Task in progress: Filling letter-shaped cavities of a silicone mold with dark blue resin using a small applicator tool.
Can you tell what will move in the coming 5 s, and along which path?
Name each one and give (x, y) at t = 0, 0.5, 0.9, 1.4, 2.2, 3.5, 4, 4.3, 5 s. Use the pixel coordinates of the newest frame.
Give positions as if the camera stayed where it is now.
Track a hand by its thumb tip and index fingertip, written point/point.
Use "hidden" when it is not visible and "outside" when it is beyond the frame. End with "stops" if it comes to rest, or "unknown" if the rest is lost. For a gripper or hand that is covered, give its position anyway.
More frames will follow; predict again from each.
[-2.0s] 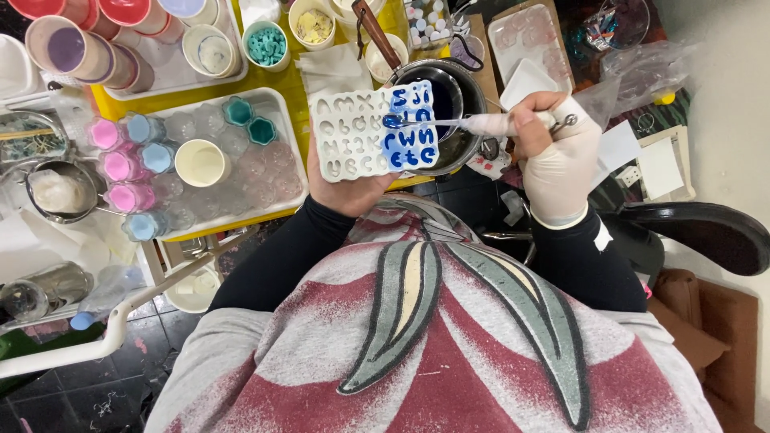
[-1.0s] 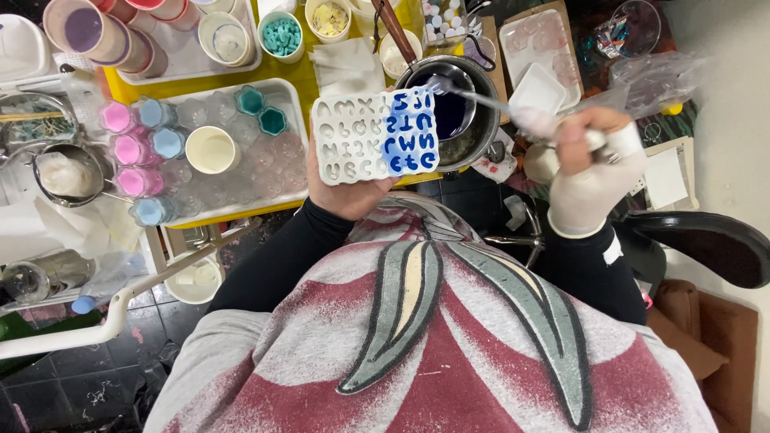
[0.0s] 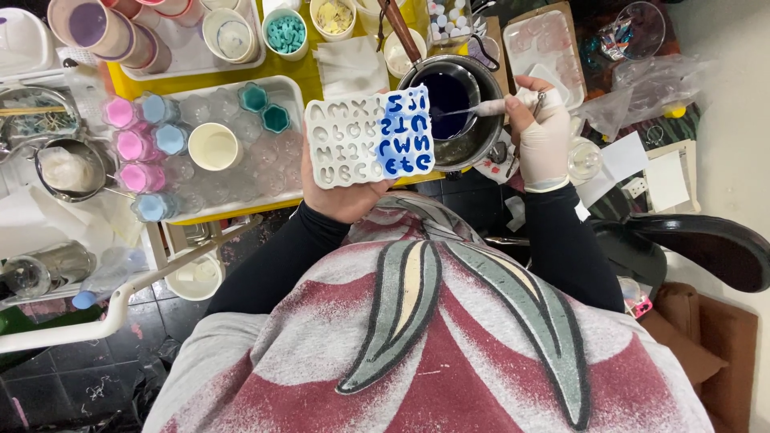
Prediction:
white silicone alphabet mold: (371, 137) (371, 136) (380, 139) (378, 142) (379, 144) (379, 143) (376, 143) (375, 143) (322, 141)
thin metal stirrer with ball end: (538, 106) (566, 128) (603, 158) (483, 156) (452, 145) (463, 157) (480, 147) (485, 152) (470, 133)
left hand: (306, 116)/(380, 95) (305, 114)/(379, 93) (317, 116)/(389, 96) (318, 118)/(385, 99) (318, 116)/(390, 97) (322, 113)/(394, 96) (315, 117)/(385, 98) (316, 116)/(387, 98) (259, 136)/(319, 104)
right hand: (513, 99)/(517, 80) (676, 91)/(644, 81) (753, 205)/(674, 167) (483, 169)/(483, 157) (448, 166)/(441, 149) (463, 171)/(451, 158) (503, 156)/(488, 142) (513, 161)/(491, 147) (476, 128)/(467, 130)

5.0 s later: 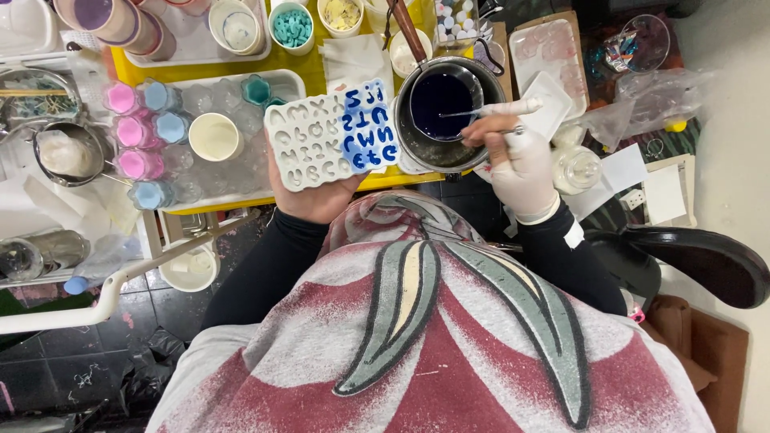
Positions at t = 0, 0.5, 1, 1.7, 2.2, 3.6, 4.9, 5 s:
white silicone alphabet mold: (332, 135) (344, 135) (355, 131) (354, 135) (356, 136) (288, 120) (303, 120) (304, 120)
thin metal stirrer with ball end: (484, 133) (494, 134) (533, 138) (567, 152) (547, 148) (389, 139) (361, 79) (361, 79)
left hand: (269, 127)/(331, 97) (282, 118)/(351, 92) (290, 114)/(362, 91) (290, 116)/(365, 92) (293, 118)/(365, 94) (224, 124)/(277, 84) (238, 112)/(298, 80) (238, 109)/(302, 77)
right hand: (490, 129)/(480, 131) (503, 132)/(492, 136) (570, 142)/(555, 137) (591, 165)/(580, 156) (579, 154)/(569, 148) (414, 204)/(391, 197) (399, 152)/(383, 139) (437, 140)/(426, 131)

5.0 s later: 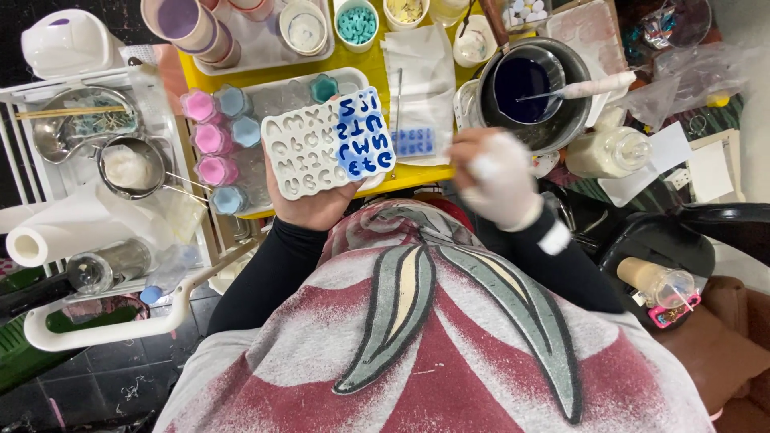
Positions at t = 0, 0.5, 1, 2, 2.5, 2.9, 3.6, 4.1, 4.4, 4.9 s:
white silicone alphabet mold: (328, 142) (347, 160) (363, 171) (356, 168) (377, 155) (414, 154) (412, 158) (410, 160) stops
small spoon with white wrapped handle: (575, 90) (575, 90) (502, 144) (503, 137) (564, 141) (573, 160) (560, 167) (557, 186) (553, 198) (558, 185)
left hand: (264, 133)/(327, 100) (282, 147)/(348, 124) (300, 151)/(376, 129) (291, 154)/(361, 126) (315, 138)/(385, 114) (356, 130)/(425, 119) (355, 133)/(422, 119) (352, 132)/(421, 117) stops
right hand: (461, 160)/(452, 151) (602, 92)/(616, 80) (505, 132)/(506, 116) (528, 113)/(525, 114) (602, 115)/(598, 121) (602, 130)/(598, 132) (585, 139)/(582, 143) (577, 153)/(574, 151) (570, 160)/(566, 157) (587, 150)/(585, 148)

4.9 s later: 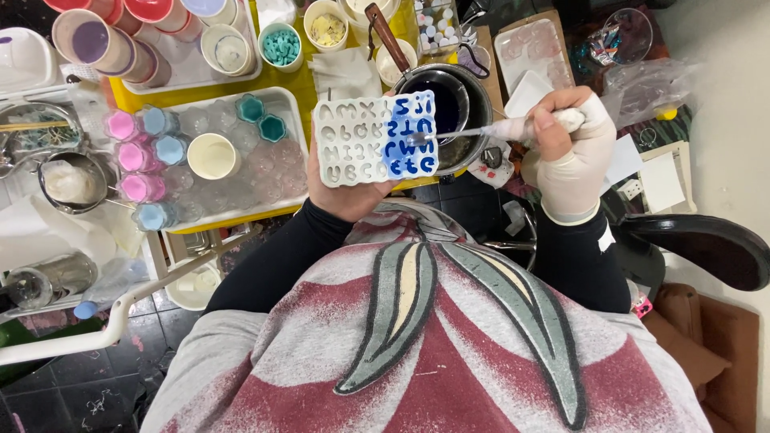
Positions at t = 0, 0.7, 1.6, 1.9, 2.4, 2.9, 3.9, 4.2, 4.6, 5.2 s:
small spoon with white wrapped handle: (496, 130) (476, 142) (487, 130) (464, 136) (491, 130) (490, 121) (518, 107) (493, 118) (476, 120) (470, 131)
left hand: (317, 114)/(387, 96) (315, 112)/(387, 94) (317, 112)/(388, 96) (317, 111)/(391, 95) (321, 111)/(388, 94) (319, 116)/(388, 100) (324, 119)/(391, 103) (324, 118)/(398, 104) (323, 118)/(400, 107) (323, 124)/(391, 111)
right hand: (545, 112)/(544, 111) (520, 123)/(516, 126) (532, 112)/(530, 110) (503, 118)/(501, 116) (541, 128)/(539, 134) (518, 112)/(518, 113) (574, 87)/(570, 93) (542, 102)/(537, 110) (515, 112)/(517, 112) (503, 137)/(508, 138)

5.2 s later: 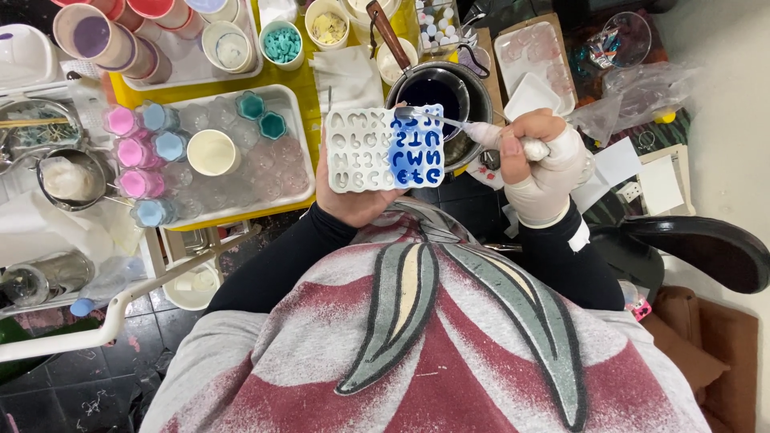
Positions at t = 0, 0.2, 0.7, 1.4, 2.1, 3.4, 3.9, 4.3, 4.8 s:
small spoon with white wrapped handle: (473, 130) (470, 129) (510, 112) (500, 103) (492, 128) (514, 124) (478, 122) (499, 106) (503, 116)
right hand: (506, 136)/(511, 138) (502, 137)/(511, 138) (547, 106)/(546, 110) (543, 88)/(541, 95) (541, 116)/(539, 118) (569, 126)/(572, 126) (502, 115)/(502, 114) (541, 95)/(540, 99) (563, 103)/(562, 106)

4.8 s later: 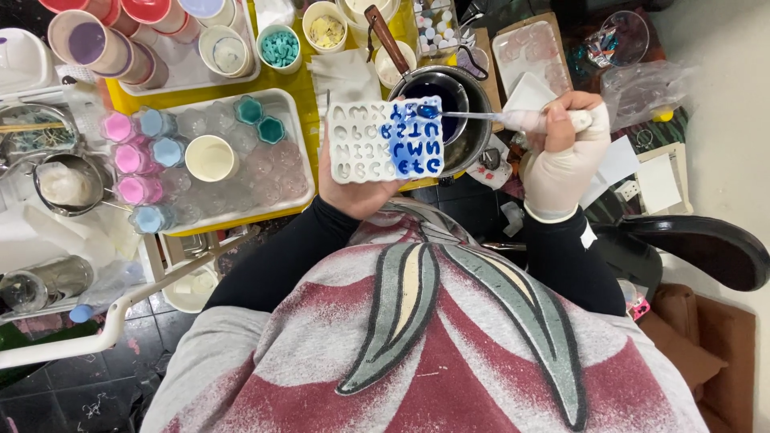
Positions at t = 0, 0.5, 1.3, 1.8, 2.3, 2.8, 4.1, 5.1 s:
small spoon with white wrapped handle: (500, 117) (468, 146) (532, 110) (486, 113) (531, 103) (473, 146) (471, 136) (491, 106)
right hand: (560, 104)/(559, 106) (511, 139)/(513, 138) (579, 112)/(578, 114) (521, 101)/(517, 105) (589, 96)/(581, 107) (516, 138)/(517, 138) (505, 97)/(510, 109) (515, 105)/(517, 108)

